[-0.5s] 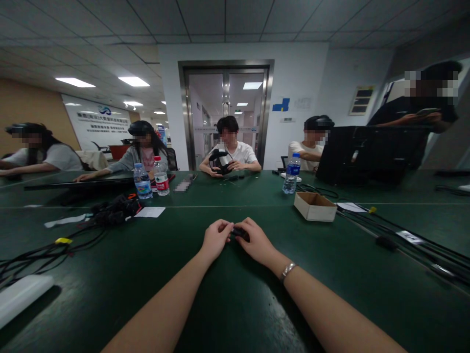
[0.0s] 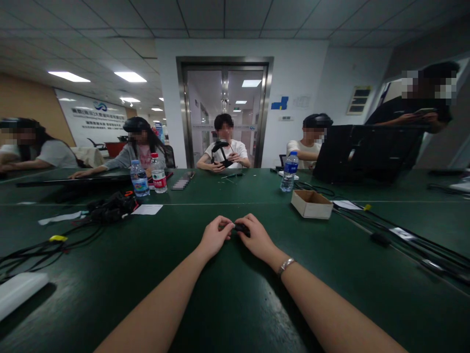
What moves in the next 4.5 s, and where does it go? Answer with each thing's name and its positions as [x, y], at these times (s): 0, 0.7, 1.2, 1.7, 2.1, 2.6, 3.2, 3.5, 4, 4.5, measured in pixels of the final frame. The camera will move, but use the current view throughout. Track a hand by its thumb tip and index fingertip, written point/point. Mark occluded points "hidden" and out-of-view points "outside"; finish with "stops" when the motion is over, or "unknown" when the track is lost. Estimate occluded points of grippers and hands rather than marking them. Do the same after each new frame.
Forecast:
left hand: [234, 224]/[232, 225] [232, 228]/[232, 227] [232, 229]/[232, 228] [232, 226]/[230, 232] [232, 224]/[229, 235] [231, 222]/[231, 233] [232, 224]/[230, 231] [231, 223]/[228, 234] [231, 228]/[233, 225] [232, 226]/[232, 229]

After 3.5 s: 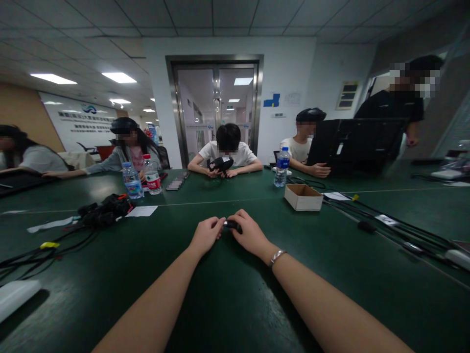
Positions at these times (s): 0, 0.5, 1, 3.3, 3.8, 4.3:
small black and silver adapter: [230, 225] [228, 223] [230, 225] hidden hidden [35, 299]
small black and silver adapter: [422, 251] [422, 251] [422, 251] [366, 226] [304, 227] [254, 234]
left hand: [225, 219]/[223, 231] [225, 225]/[228, 221] [226, 222]/[226, 226] unknown
right hand: [234, 230]/[227, 222] [235, 229]/[228, 221] [235, 229]/[228, 222] [359, 228]/[357, 226] [299, 229]/[296, 227] [247, 235]/[247, 233]

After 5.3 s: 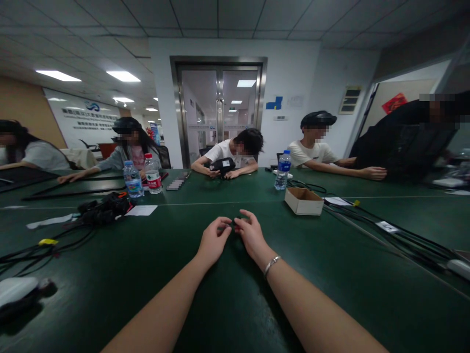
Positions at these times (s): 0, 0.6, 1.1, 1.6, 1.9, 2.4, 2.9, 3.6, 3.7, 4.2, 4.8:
small black and silver adapter: [233, 226] [224, 220] [224, 220] [223, 220] [224, 220] [223, 221] stops
left hand: [230, 227]/[231, 223] [220, 217]/[216, 216] [220, 216]/[216, 215] [220, 216]/[217, 216] [221, 216]/[217, 216] [222, 216]/[218, 216] [224, 218]/[221, 216] [221, 217]/[221, 211] [222, 217]/[221, 212] [222, 216]/[219, 220] [222, 213]/[219, 223]
right hand: [235, 218]/[242, 211] [227, 221]/[227, 216] [226, 223]/[227, 217] [225, 225]/[225, 218] [225, 223]/[225, 218] [226, 218]/[225, 221] [230, 212]/[228, 223] [230, 213]/[228, 223] [230, 214]/[228, 223] [226, 224]/[226, 220] [226, 229]/[227, 220]

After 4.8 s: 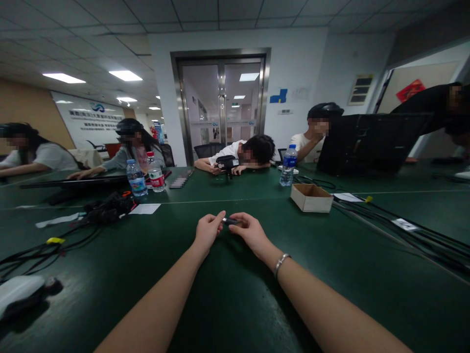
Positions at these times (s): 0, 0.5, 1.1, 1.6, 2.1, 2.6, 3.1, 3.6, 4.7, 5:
left hand: [225, 212]/[222, 222] [226, 216]/[224, 210] [231, 217]/[229, 215] [229, 219]/[228, 216] [229, 220]/[227, 217] [225, 218]/[225, 217] [226, 222]/[226, 216] [226, 225]/[226, 217] [229, 219]/[227, 220] [230, 221]/[230, 221]
right hand: [229, 228]/[230, 218] [230, 220]/[230, 219] [233, 220]/[233, 217] [231, 226]/[231, 218] [231, 226]/[231, 219] [232, 226]/[232, 218] [233, 226]/[232, 218] [234, 223]/[232, 217] stops

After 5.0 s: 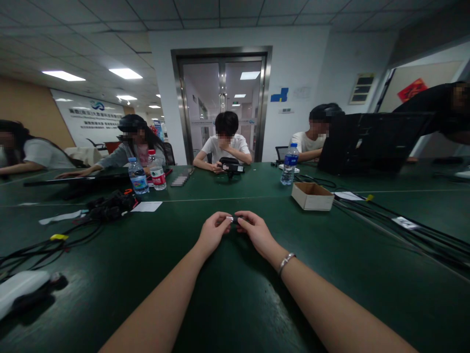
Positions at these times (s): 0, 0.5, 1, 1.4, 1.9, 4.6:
left hand: [233, 219]/[232, 218] [232, 216]/[230, 221] [231, 217]/[230, 220] [231, 215]/[227, 222] [231, 222]/[233, 217] [62, 288]/[82, 277]
right hand: [236, 219]/[235, 215] [237, 220]/[236, 215] [237, 223]/[234, 215] [238, 227]/[232, 218] [239, 223]/[233, 216] [424, 246]/[432, 257]

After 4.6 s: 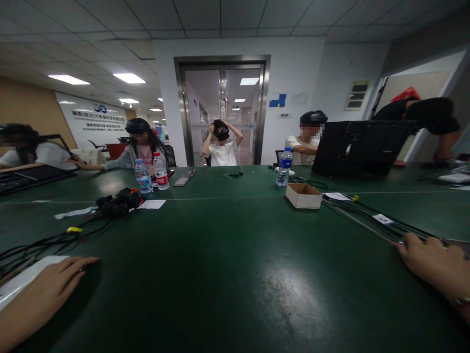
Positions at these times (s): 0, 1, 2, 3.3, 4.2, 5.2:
small black and silver adapter: hidden [197, 225] [239, 216] stops
left hand: [82, 272]/[97, 264] [195, 211]/[199, 218] [231, 207]/[228, 206] [235, 217]/[236, 212] stops
right hand: [395, 238]/[404, 247] [252, 228]/[249, 221] [239, 220]/[237, 216] [238, 220]/[237, 214] [238, 216]/[237, 214] [239, 213]/[238, 214]

